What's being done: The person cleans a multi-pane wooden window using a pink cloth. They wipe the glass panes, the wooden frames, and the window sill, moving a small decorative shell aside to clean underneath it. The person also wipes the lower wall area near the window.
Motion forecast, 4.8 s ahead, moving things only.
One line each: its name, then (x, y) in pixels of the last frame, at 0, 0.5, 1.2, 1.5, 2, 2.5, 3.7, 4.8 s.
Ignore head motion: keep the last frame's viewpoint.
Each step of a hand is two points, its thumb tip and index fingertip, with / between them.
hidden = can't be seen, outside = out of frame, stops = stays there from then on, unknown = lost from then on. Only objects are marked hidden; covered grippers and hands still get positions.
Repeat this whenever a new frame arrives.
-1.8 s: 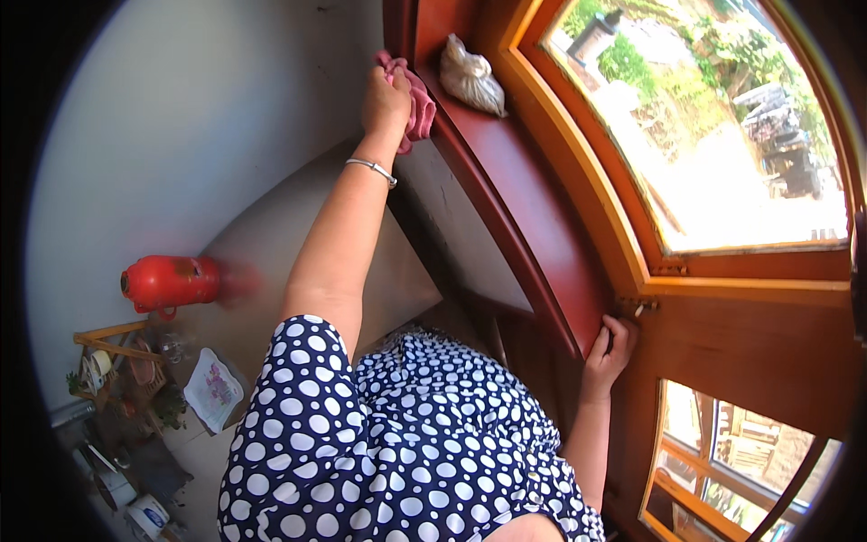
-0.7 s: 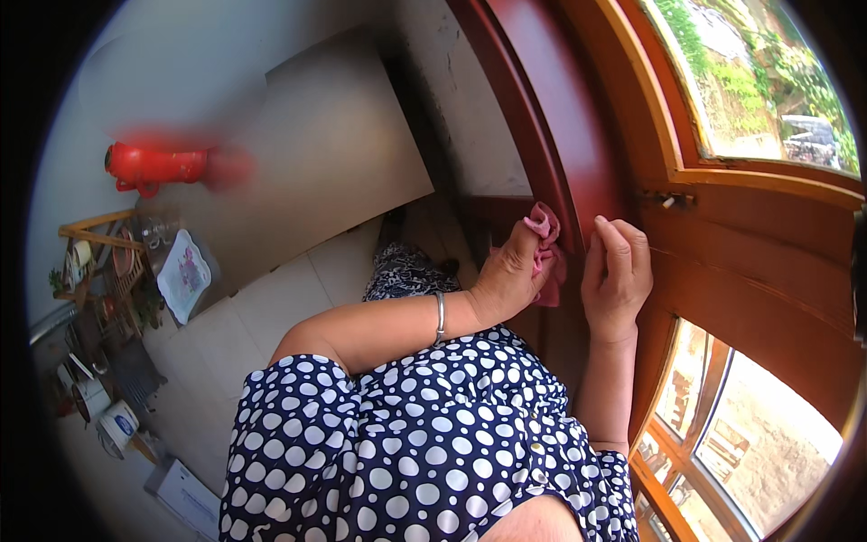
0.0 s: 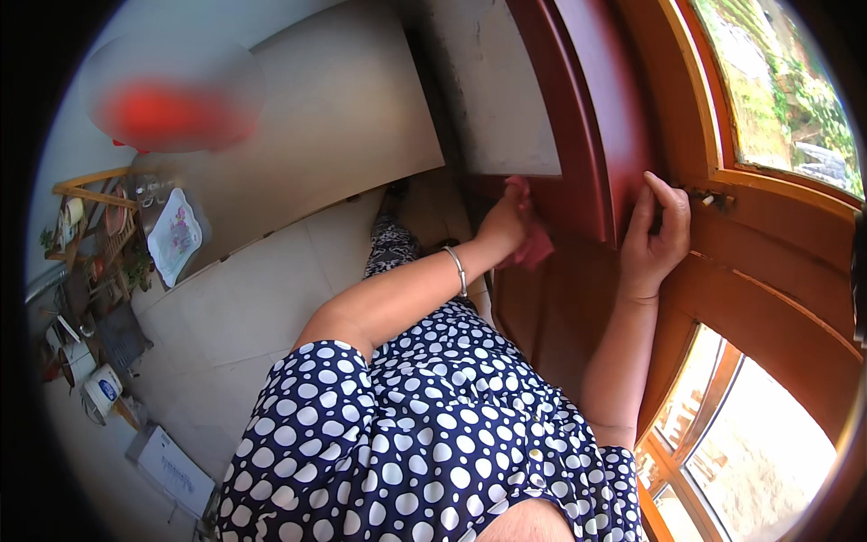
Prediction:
pink cloth: (530, 228) (561, 230) (440, 264) (453, 217) (518, 177) (503, 180) hidden (502, 191)
left hand: (522, 207)/(523, 197) (562, 208)/(553, 187) (428, 220)/(468, 228) (410, 253)/(421, 243) (395, 298)/(401, 292) (409, 285)/(410, 280) (401, 290)/(395, 274) (413, 280)/(407, 271)
right hand: (646, 186)/(649, 173) (656, 187)/(655, 175) (438, 284)/(442, 241) (468, 231)/(452, 215) (522, 208)/(518, 198) (504, 199)/(504, 194) (448, 188)/(453, 189) (506, 195)/(497, 184)

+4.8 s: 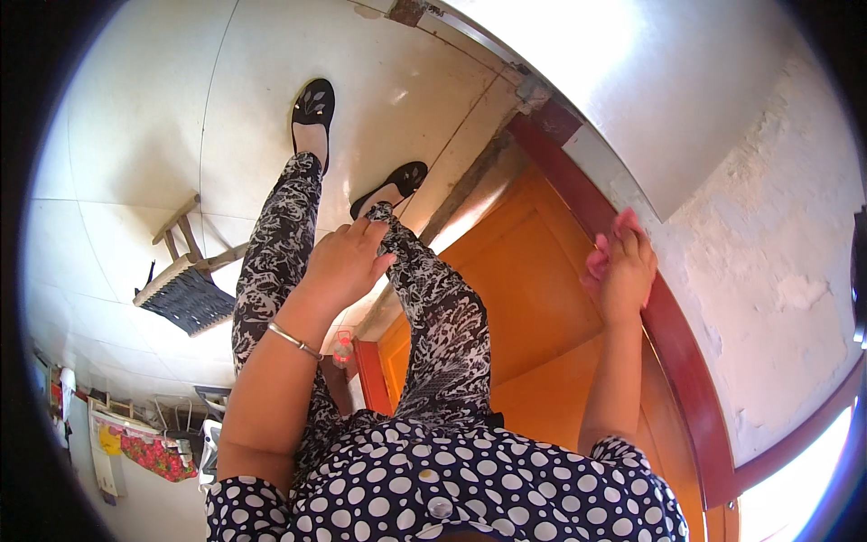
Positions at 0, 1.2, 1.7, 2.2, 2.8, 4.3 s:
pink cloth: (610, 248) hidden (586, 252) (628, 283) (534, 197) (601, 282)
left hand: (388, 259)/(381, 229) (345, 257)/(340, 217) (388, 242)/(382, 210) (395, 237)/(389, 204) (386, 252)/(379, 219) (403, 254)/(396, 224)
right hand: (608, 256)/(613, 235) (509, 144)/(511, 142) (589, 260)/(590, 248) (622, 294)/(628, 275) (533, 169)/(534, 180) (592, 298)/(598, 284)

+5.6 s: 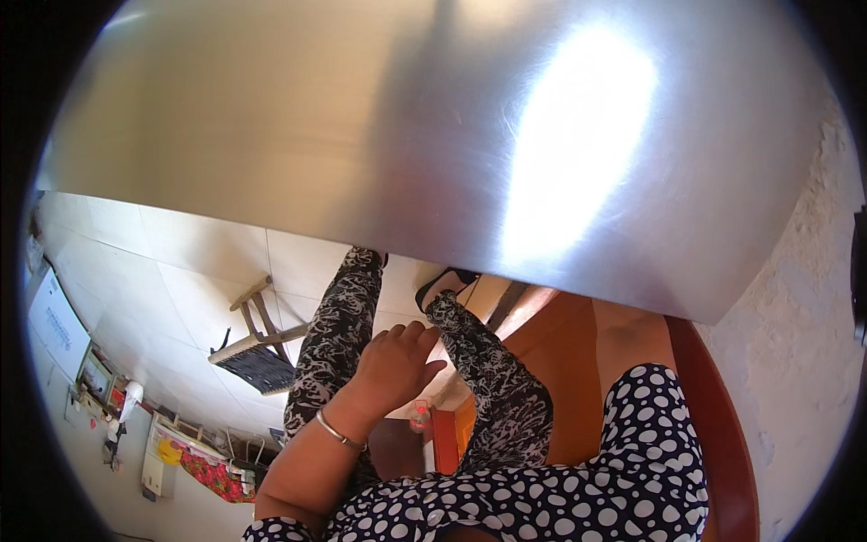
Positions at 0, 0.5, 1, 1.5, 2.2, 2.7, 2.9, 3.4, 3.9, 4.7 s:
pink cloth: hidden (626, 263) (735, 434) (743, 424) (686, 307) (747, 466) (750, 436) (662, 288) (608, 241) (621, 277)
left hand: (439, 365)/(435, 333) (417, 353)/(416, 332) (307, 425)/(303, 405) (266, 428)/(261, 411) (259, 447)/(252, 429) (285, 442)/(279, 427) (310, 437)/(301, 418) (362, 426)/(347, 393) (360, 421)/(351, 388) (299, 428)/(342, 371)
right hand: (571, 214)/(575, 219) (606, 293)/(611, 287) (724, 448)/(738, 420) (716, 450)/(743, 429) (653, 349)/(663, 323) (733, 478)/(742, 463) (740, 448)/(754, 428) (654, 324)/(653, 308) (602, 234)/(601, 236) (615, 308)/(615, 286)

